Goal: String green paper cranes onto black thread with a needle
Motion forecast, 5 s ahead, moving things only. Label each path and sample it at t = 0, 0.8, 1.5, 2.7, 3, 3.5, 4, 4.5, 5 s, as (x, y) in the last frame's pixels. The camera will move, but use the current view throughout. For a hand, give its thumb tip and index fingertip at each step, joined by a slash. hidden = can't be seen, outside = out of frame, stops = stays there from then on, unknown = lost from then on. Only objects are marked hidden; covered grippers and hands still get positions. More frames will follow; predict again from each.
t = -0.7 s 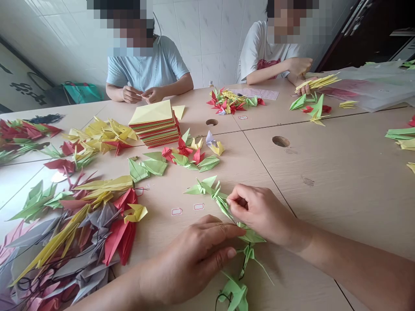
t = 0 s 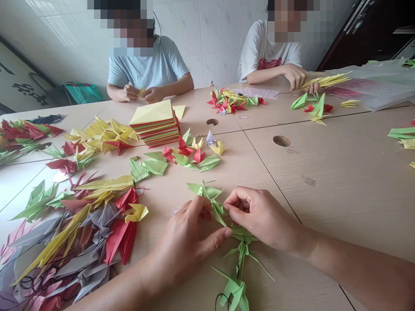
green paper crane garland on black thread: (240, 236) (238, 235) (237, 237) (238, 237) (237, 236) (237, 235) (216, 234) (217, 233) (226, 233)
left hand: (229, 230)/(212, 221) (225, 219)/(211, 215) (221, 212)/(208, 214) (222, 215)/(214, 231) (216, 207)/(212, 227) (213, 201)/(210, 201) (214, 200)/(200, 179) (216, 203)/(207, 184) (227, 224)/(208, 183)
right hand: (227, 208)/(228, 214) (218, 218)/(226, 222) (219, 218)/(230, 225) (219, 220)/(225, 221) (219, 212)/(224, 218) (222, 216)/(225, 218) (227, 198)/(217, 180) (227, 213)/(227, 216) (231, 203)/(233, 210)

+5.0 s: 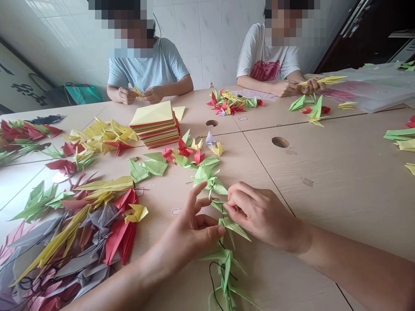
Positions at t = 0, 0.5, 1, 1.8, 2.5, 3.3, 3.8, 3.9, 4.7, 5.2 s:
green paper crane garland on black thread: (225, 233) (226, 236) (215, 236) (223, 231) (223, 234) (222, 230) stops
left hand: (226, 225)/(208, 184) (229, 233)/(209, 183) (220, 215)/(211, 183) (207, 204)/(204, 181) (211, 213)/(206, 183) (214, 210)/(209, 186) (215, 207)/(210, 190) (214, 206)/(209, 190) (214, 207)/(210, 202) (223, 219)/(214, 226)
right hand: (230, 203)/(233, 211) (221, 214)/(229, 219) (220, 208)/(224, 213) (226, 211)/(230, 208) (222, 218)/(216, 216) (225, 202)/(230, 213) (228, 198)/(230, 208) (229, 198)/(231, 208) (222, 204)/(226, 213) (219, 215)/(229, 218)

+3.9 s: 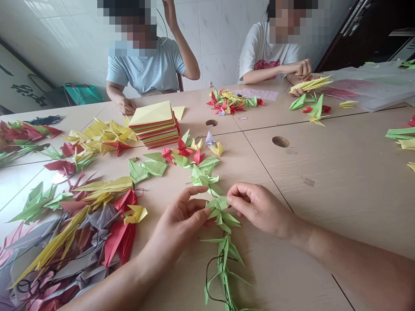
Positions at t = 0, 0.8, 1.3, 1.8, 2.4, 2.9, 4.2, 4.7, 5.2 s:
left hand: (213, 206)/(209, 191) (214, 207)/(210, 203) (223, 220)/(214, 227) (218, 212)/(209, 224) (217, 209)/(208, 228) (220, 213)/(207, 228) (227, 227)/(231, 228) (215, 202)/(210, 208) (223, 214)/(209, 214)
right hand: (229, 198)/(231, 208) (223, 205)/(227, 214) (219, 216)/(229, 219) (219, 210)/(228, 218) (218, 212)/(225, 217) (218, 216)/(230, 219) (223, 198)/(228, 205) (220, 207)/(226, 203) (219, 212)/(224, 212)

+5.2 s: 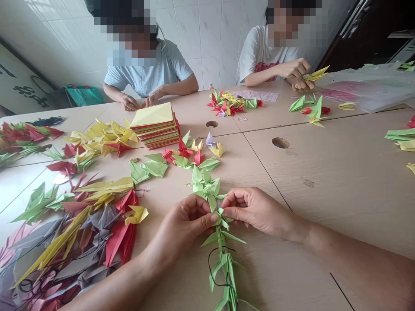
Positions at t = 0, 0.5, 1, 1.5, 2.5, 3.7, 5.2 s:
green paper crane garland on black thread: (219, 230) (221, 228) (221, 229) (223, 227) (216, 220) (222, 222) (217, 216)
left hand: (223, 214)/(209, 214) (220, 212)/(205, 214) (222, 215)/(206, 213) (221, 213)/(209, 207) (218, 215)/(211, 195) (222, 221)/(223, 221) (218, 211)/(208, 213)
right hand: (219, 212)/(224, 213) (216, 218)/(226, 222) (218, 221)/(232, 225) (219, 215)/(228, 218) (220, 212)/(220, 207) (225, 228)/(233, 225) (241, 259)/(251, 254)

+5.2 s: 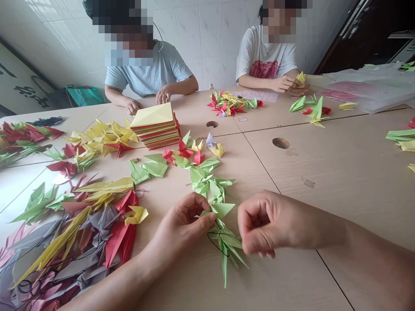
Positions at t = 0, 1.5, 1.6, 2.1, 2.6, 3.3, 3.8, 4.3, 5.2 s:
left hand: (218, 212)/(208, 214) (227, 230)/(214, 229) (227, 230)/(215, 228) (229, 232)/(220, 225) (231, 231)/(216, 227) (224, 222)/(220, 223) (224, 219)/(219, 221) (229, 235)/(219, 226) (225, 222)/(220, 228)
right hand: (241, 260)/(252, 255) (220, 229)/(234, 231) (220, 227)/(234, 230) (220, 230)/(233, 229) (221, 232)/(234, 230) (221, 227)/(231, 228) (223, 230)/(230, 229) (224, 232)/(233, 232) (225, 235)/(234, 231)

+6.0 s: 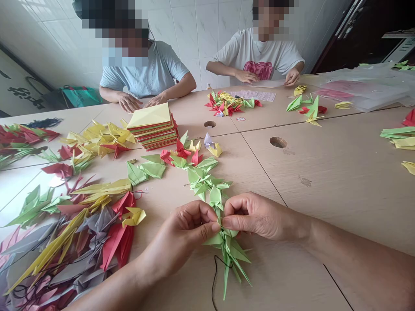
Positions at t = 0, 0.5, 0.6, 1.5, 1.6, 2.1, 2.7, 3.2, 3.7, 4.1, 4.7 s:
green paper crane garland on black thread: (220, 220) (222, 222) (221, 222) (219, 219) (220, 219) (219, 220) (220, 221) (219, 220) (219, 210) (211, 202) (209, 203)
left hand: (223, 222)/(216, 227) (225, 225)/(218, 228) (224, 227)/(217, 227) (221, 217)/(215, 222) (222, 224)/(216, 219) (223, 236)/(218, 222) (223, 232)/(219, 223) (223, 233)/(218, 221) (226, 238)/(209, 189) (216, 216)/(202, 183) (207, 219)/(203, 187)
right hand: (220, 229)/(232, 229) (221, 227)/(232, 229) (221, 227)/(231, 229) (219, 230)/(228, 228) (220, 229)/(229, 228) (224, 237)/(231, 231) (223, 234)/(229, 232) (220, 229)/(230, 228) (221, 200)/(218, 203) (225, 198)/(220, 176) (228, 232)/(222, 231)

